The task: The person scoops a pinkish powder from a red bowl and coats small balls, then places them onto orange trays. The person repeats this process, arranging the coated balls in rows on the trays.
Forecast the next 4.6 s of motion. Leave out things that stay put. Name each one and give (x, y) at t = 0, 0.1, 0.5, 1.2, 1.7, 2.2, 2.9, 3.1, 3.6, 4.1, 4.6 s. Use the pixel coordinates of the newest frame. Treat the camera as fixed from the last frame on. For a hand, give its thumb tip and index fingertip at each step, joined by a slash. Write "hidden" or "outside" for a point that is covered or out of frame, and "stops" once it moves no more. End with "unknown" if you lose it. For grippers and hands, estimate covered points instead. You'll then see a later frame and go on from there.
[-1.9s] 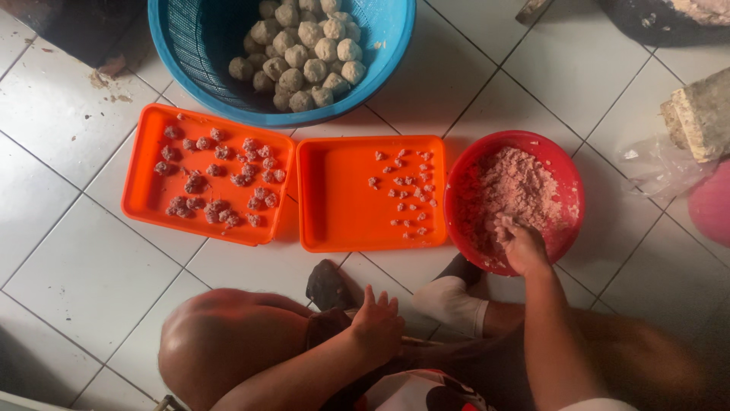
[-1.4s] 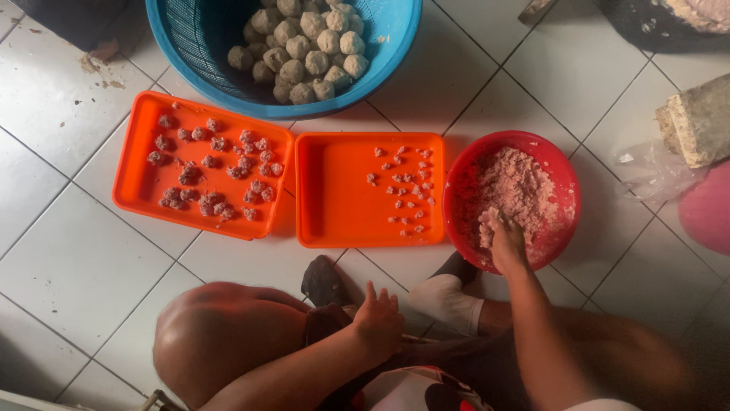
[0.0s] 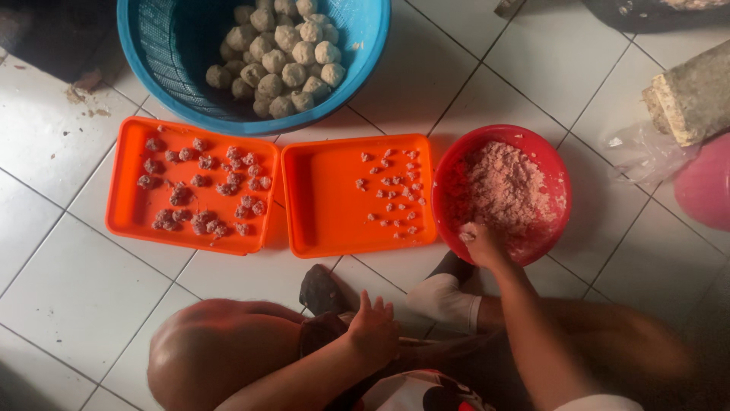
small pink mixture ball: (467, 236) (456, 230) (478, 242) (481, 243) (498, 214) (500, 205) (414, 205) (391, 204) (381, 193) (373, 194) (365, 193)
left hand: (396, 359)/(390, 326) (399, 357)/(392, 323) (397, 353)/(392, 318) (400, 351)/(394, 318) (399, 349)/(393, 315) (401, 349)/(393, 315) (403, 346)/(397, 312) (400, 342)/(391, 312) (398, 343)/(394, 312) (403, 349)/(399, 313) (399, 348)/(397, 311)
right hand: (458, 232)/(458, 231) (453, 223)/(455, 223) (471, 243)/(473, 243) (483, 252)/(483, 249) (495, 209)/(496, 211) (499, 198)/(501, 191) (410, 206)/(404, 196) (384, 206)/(387, 200) (376, 196)/(372, 187) (371, 200)/(367, 192) (406, 179)/(403, 173)

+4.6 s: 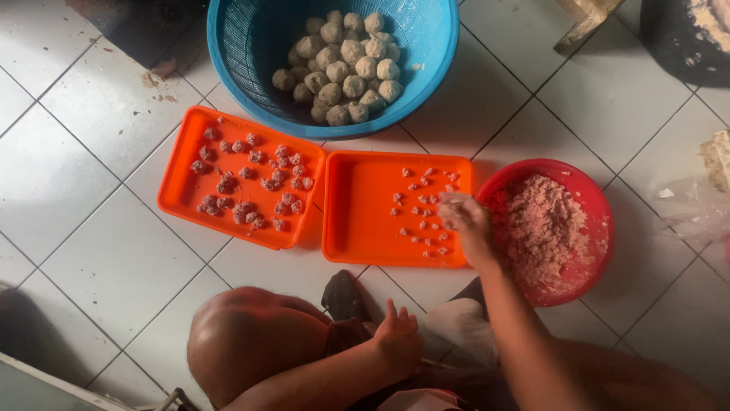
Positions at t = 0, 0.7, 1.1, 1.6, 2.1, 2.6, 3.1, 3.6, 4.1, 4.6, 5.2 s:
small pink mixture ball: hidden hidden (497, 272) (492, 265) (499, 271) (504, 277) (532, 257) (521, 221) (429, 224) (416, 223) (417, 222)
right hand: (445, 208)/(442, 202) (497, 261)/(498, 246) (497, 267)/(497, 265) (496, 263)/(494, 261) (501, 269)/(501, 268) (510, 282)/(507, 279) (527, 257)/(524, 253) (524, 225)/(519, 214) (427, 223)/(422, 217) (416, 225)/(406, 215) (418, 218)/(410, 209)

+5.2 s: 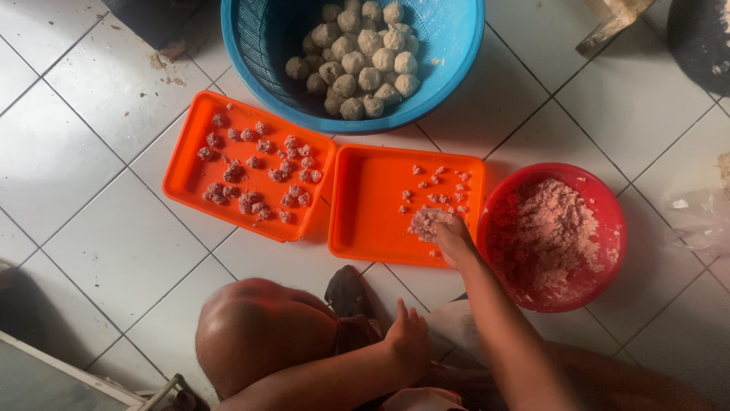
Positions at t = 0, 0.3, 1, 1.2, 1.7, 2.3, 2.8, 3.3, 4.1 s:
small pink mixture ball: (424, 224) (427, 224) (405, 251) (408, 256) (408, 256) (408, 256) (408, 256) (408, 256) hidden
small pink mixture ball: hidden hidden hidden hidden hidden (508, 283) (529, 266) (477, 253) (407, 237)
left hand: (415, 371)/(420, 340) (420, 370)/(421, 339) (412, 367)/(419, 338) (414, 372)/(418, 342) (426, 387)/(423, 351) (425, 381)/(423, 345) (426, 383)/(425, 345) (425, 382)/(424, 345) (427, 375)/(423, 342)
right hand: (429, 222)/(420, 212) (426, 221)/(422, 217) (410, 262)/(413, 257) (436, 276)/(432, 262) (507, 276)/(504, 269) (506, 282)/(508, 279) (522, 263)/(520, 259) (473, 251)/(470, 245) (408, 254)/(405, 229)

